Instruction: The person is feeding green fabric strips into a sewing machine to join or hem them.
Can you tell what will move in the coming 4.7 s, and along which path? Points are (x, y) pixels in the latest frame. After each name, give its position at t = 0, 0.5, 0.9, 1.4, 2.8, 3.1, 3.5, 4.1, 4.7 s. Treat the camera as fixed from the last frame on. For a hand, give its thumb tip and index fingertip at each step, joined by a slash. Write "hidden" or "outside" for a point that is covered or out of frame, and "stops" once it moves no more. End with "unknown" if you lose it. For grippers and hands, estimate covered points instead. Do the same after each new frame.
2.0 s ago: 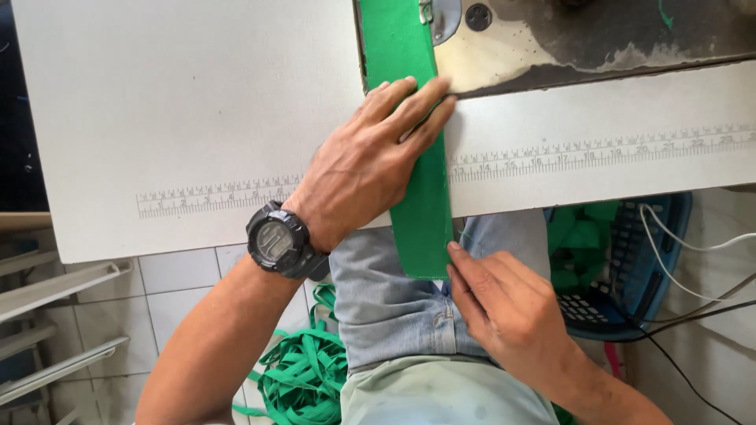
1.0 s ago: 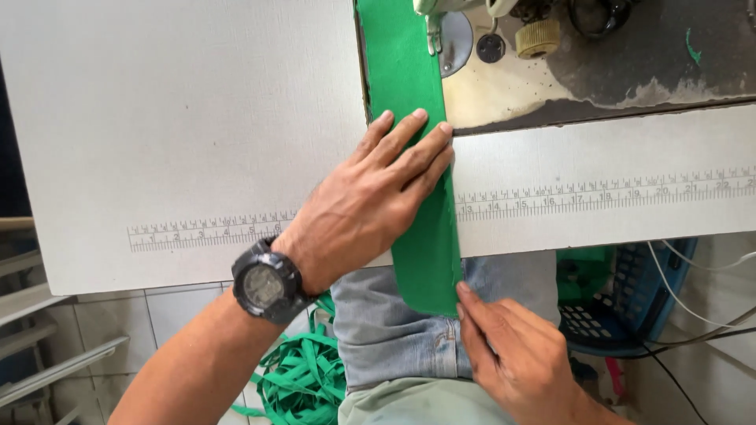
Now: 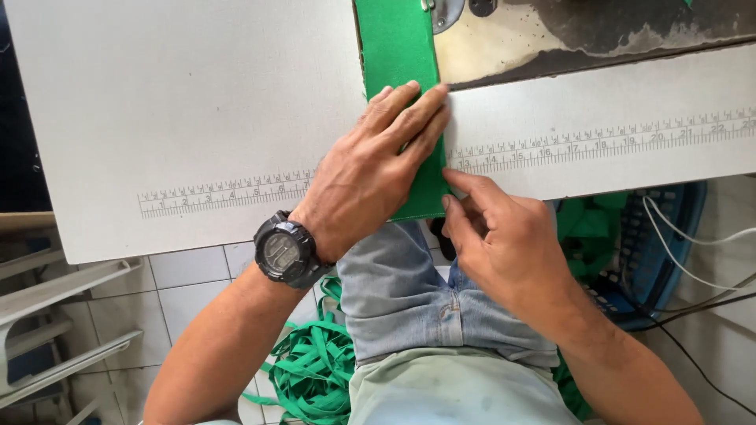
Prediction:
long green fabric strip: (402, 80) (401, 77) (401, 74) (397, 46) (400, 46) (399, 43) (398, 29) (394, 5) (397, 15)
left hand: (427, 146)/(445, 111) (421, 143)/(437, 114) (418, 148)/(442, 112) (419, 81)/(438, 44) (440, 127)/(436, 99) (441, 130)/(438, 95) (434, 129)/(436, 89) (432, 84)/(431, 54) (432, 76)/(424, 62)
right hand: (448, 204)/(443, 175) (447, 204)/(443, 174) (445, 209)/(441, 172) (432, 137)/(428, 120) (455, 135)/(447, 121) (456, 140)/(448, 124) (446, 126)/(439, 103) (442, 90)/(436, 63) (464, 87)/(444, 71)

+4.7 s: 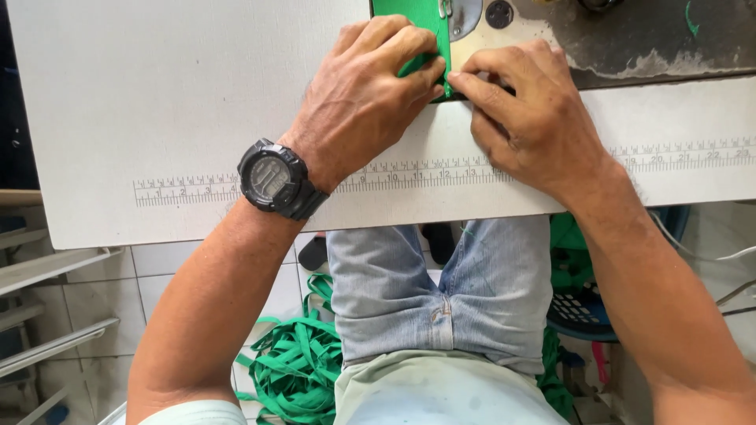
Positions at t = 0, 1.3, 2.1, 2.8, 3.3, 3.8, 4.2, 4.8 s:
long green fabric strip: (413, 24) (411, 15) outside outside outside (296, 125) (390, 289) (375, 221)
black scissors: (599, 5) (599, 5) (599, 5) (599, 5) (599, 5) (599, 5) (599, 5) outside
left hand: (443, 86)/(437, 73) (445, 147)/(446, 85) (431, 103)/(448, 43) unknown
right hand: (473, 99)/(455, 82) (474, 109)/(455, 90) (466, 68)/(458, 52) (531, 117)/(519, 87) (527, 107)/(530, 73) (524, 104)/(526, 73) (529, 107)/(529, 81) outside

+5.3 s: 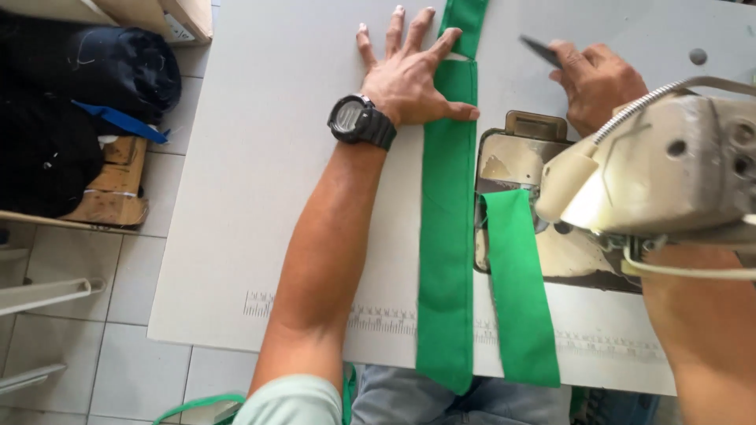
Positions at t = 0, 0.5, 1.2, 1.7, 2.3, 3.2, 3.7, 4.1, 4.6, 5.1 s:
long green fabric strip: (446, 295) (448, 292) (404, 363) (428, 367) outside (460, 390) (479, 357) (505, 374) (510, 372) (513, 371)
black scissors: (555, 59) (572, 66) (436, 73) hidden hidden hidden hidden hidden hidden hidden
left hand: (474, 119)/(453, 29) (477, 121)/(454, 26) (351, 138)/(341, 100) (229, 252)/(233, 221) (543, 344)/(542, 289) (542, 296)/(527, 256) (499, 268)/(476, 210) (507, 276)/(519, 264) (516, 256)/(544, 262) (524, 244)/(533, 243)
right hand: (556, 63)/(554, 63) (489, 70)/(491, 49) (503, 190)/(507, 166) (485, 401)/(504, 350) outside/(484, 405) outside (512, 360)/(549, 306) (524, 323)/(522, 314) (537, 312)/(526, 297) (539, 308)/(541, 287)

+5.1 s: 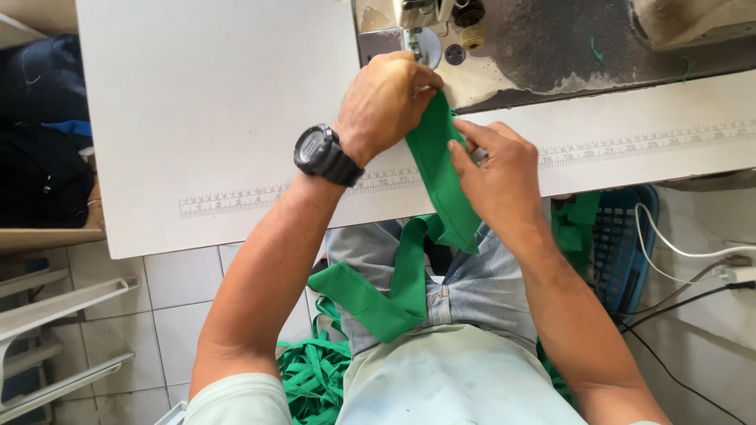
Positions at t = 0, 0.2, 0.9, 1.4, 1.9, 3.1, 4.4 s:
long green fabric strip: (449, 213) (446, 213) (439, 219) (441, 221) (439, 217) (438, 215) (418, 214)
left hand: (429, 86)/(440, 85) (427, 89)/(436, 97) (452, 84)/(445, 72) (450, 88)/(443, 68) (442, 108)/(426, 99) (441, 119)/(439, 94) (414, 94)/(411, 60)
right hand: (455, 143)/(452, 122) (457, 147)/(449, 123) (454, 153)/(450, 133) (457, 153)/(456, 133) (454, 151)/(452, 135) (453, 151)/(452, 134) (424, 119)/(421, 95)

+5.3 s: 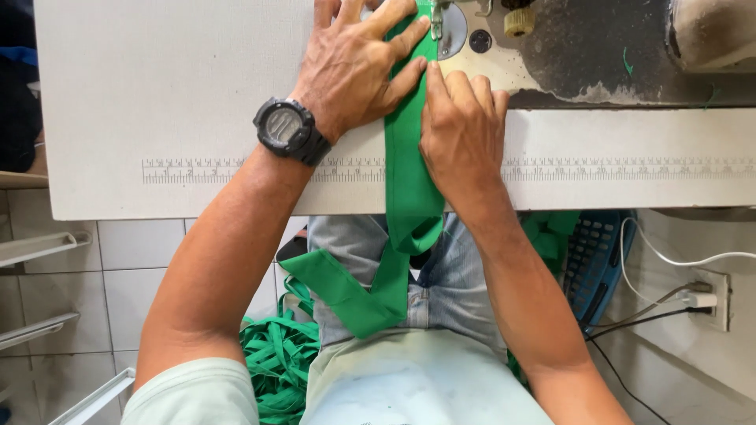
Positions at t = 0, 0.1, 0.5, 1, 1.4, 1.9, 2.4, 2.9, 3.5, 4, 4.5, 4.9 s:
long green fabric strip: (413, 213) (412, 216) (411, 219) (410, 232) (414, 232) (419, 222) (417, 194) (418, 242) (417, 237) (421, 225) (418, 184) (427, 206)
left hand: (424, 57)/(424, 13) (423, 55)/(422, 12) (424, 155)/(420, 133) (417, 161)/(445, 120) (421, 160)/(443, 121) (424, 160)/(445, 122) (418, 127)/(448, 81) (421, 166)/(452, 143) (411, 168)/(443, 143) (418, 166)/(440, 142) (419, 109)/(440, 79) (407, 124)/(449, 99)
right hand: (432, 92)/(433, 61) (429, 92)/(434, 61) (416, 248)/(443, 211) (424, 272)/(434, 245) (431, 269)/(439, 245) (432, 271)/(444, 238) (429, 243)/(439, 209) (418, 317)/(424, 281) (421, 318)/(433, 273) (423, 332)/(443, 285) (420, 269)/(440, 223) (432, 291)/(460, 238)

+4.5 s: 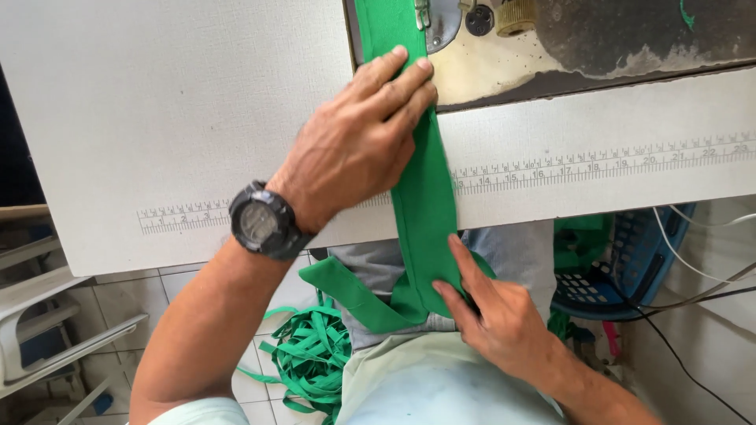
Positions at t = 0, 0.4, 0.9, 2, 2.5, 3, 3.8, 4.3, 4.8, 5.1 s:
long green fabric strip: (425, 207) (438, 230) (435, 248) (434, 241) (419, 203) (424, 240) (430, 250) (429, 242) (426, 218) (423, 202)
left hand: (416, 124)/(436, 86) (406, 140)/(449, 109) (420, 181)/(459, 154) (419, 196)/(449, 166) (404, 127)/(438, 94) (410, 173)/(453, 138) (406, 194)/(445, 160) (412, 194)/(448, 160) (413, 177)/(442, 143) (413, 130)/(441, 92)
right hand: (439, 291)/(455, 246) (454, 317)/(479, 260) (460, 329)/(471, 293) (452, 343)/(465, 297) (440, 288)/(451, 241) (439, 356)/(457, 296) (448, 352)/(460, 305) (449, 352)/(459, 304) (448, 341)/(455, 287) (447, 305)/(455, 255)

